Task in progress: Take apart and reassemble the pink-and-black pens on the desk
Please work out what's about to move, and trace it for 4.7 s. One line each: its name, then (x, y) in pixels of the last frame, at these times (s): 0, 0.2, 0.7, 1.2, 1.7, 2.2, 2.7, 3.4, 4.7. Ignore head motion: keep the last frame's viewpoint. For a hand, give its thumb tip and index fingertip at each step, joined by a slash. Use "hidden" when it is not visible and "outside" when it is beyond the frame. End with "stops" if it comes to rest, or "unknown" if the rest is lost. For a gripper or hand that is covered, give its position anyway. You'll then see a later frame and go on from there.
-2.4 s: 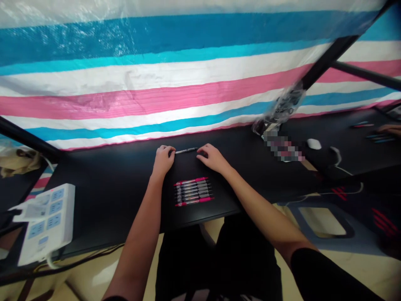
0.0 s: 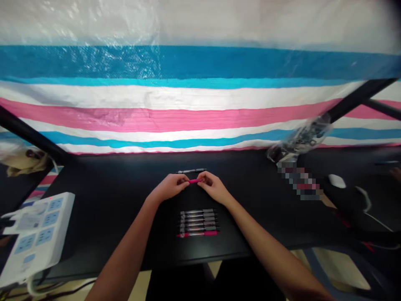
clear pen with pink grip: (190, 181) (192, 180) (193, 177) (196, 175) (198, 173) (200, 171) stops
right hand: (196, 182)/(197, 180) (198, 178)/(200, 182) (203, 175)/(202, 174) (210, 167)/(207, 169) (207, 171)/(208, 167) (209, 169)/(211, 165) stops

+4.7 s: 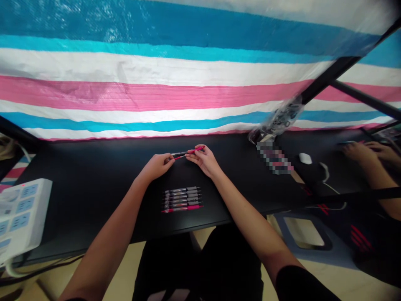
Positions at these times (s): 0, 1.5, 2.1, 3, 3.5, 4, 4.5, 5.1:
left hand: (174, 160)/(173, 163) (178, 161)/(173, 161) (180, 162)/(177, 166) (178, 158)/(175, 160) (180, 158)/(177, 159) (178, 155)/(176, 155) (179, 158)/(178, 159) (178, 160)/(177, 160)
right hand: (194, 150)/(197, 149) (185, 168)/(186, 165) (181, 161)/(184, 165) (190, 155)/(186, 156) (187, 155)/(183, 155) (187, 153)/(185, 153) stops

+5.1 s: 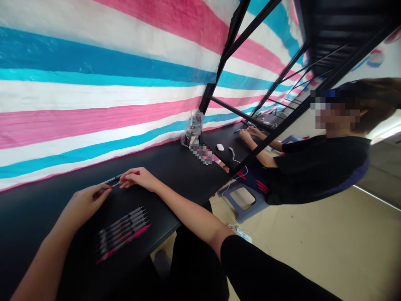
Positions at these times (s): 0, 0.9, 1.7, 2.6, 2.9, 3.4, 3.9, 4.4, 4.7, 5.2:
clear pen with pink grip: (117, 183) (116, 188) (114, 189) (112, 186) (118, 185) (114, 187) (112, 191) stops
right hand: (119, 178)/(120, 180) (122, 183)/(120, 185) (118, 185)/(117, 187) (120, 179)/(123, 179) (118, 184)/(121, 183) (120, 184)/(124, 180) (121, 187)/(121, 183) (120, 189)/(122, 186) (121, 186)/(125, 187) (121, 179)/(133, 188)

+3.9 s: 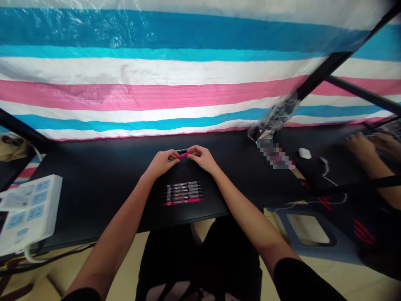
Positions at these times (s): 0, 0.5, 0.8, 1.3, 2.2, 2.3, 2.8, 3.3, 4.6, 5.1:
clear pen with pink grip: (180, 156) (180, 156) (180, 157) (181, 157) (161, 148) (162, 149) (164, 150) (166, 150) (177, 154) (177, 154)
left hand: (179, 160)/(179, 158) (178, 160)/(180, 158) (179, 161)/(180, 159) (181, 158)/(180, 155) (142, 144)/(148, 147) (143, 144)/(149, 147) (145, 144)/(149, 148) (148, 144)/(153, 148) (165, 158)/(164, 156) (166, 158)/(163, 156)
right hand: (187, 155)/(186, 152) (186, 157)/(187, 155) (187, 155)/(189, 157) (190, 149)/(195, 160) (189, 154)/(186, 148) (189, 154)/(185, 150) (190, 153)/(186, 152) (190, 151)/(187, 151) (190, 154)/(189, 153) (190, 154)/(186, 150)

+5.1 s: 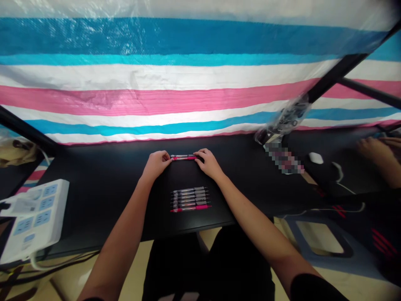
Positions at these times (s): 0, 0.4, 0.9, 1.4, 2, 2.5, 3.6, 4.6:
clear pen with dark grey grip: (190, 190) (190, 190) (189, 186) (188, 165) (187, 164) (188, 163) (191, 156) (192, 156)
left hand: (172, 162)/(169, 161) (173, 162)/(174, 151) (172, 160)/(175, 153) (186, 164)/(186, 163) (184, 166)/(186, 169) (183, 166)/(187, 165) (180, 163)/(181, 164) (180, 163)/(180, 165)
right hand: (196, 158)/(192, 154) (195, 164)/(195, 163) (196, 186)/(193, 184) (191, 166)/(192, 169) (189, 166)/(189, 161) (192, 160)/(194, 164) (202, 148)/(203, 151) (204, 147)/(207, 150)

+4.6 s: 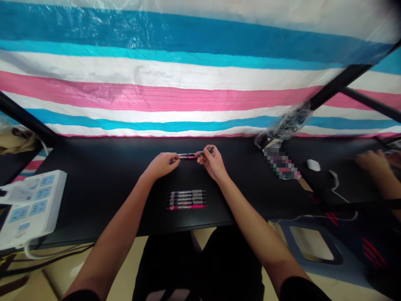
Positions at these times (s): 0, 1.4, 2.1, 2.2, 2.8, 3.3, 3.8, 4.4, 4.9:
left hand: (179, 161)/(179, 163) (179, 160)/(177, 164) (179, 162)/(178, 162) (180, 162)/(178, 161) (180, 160)/(180, 162) (180, 160)/(180, 161) (185, 161)/(184, 165) (181, 158)/(184, 159) (177, 154)/(177, 149)
right hand: (203, 147)/(207, 150) (205, 147)/(207, 149) (202, 149)/(204, 151) (202, 149)/(203, 151) (202, 149)/(204, 151) (204, 148)/(205, 150) (200, 151)/(199, 151) (195, 155)/(194, 153) (196, 154)/(196, 155)

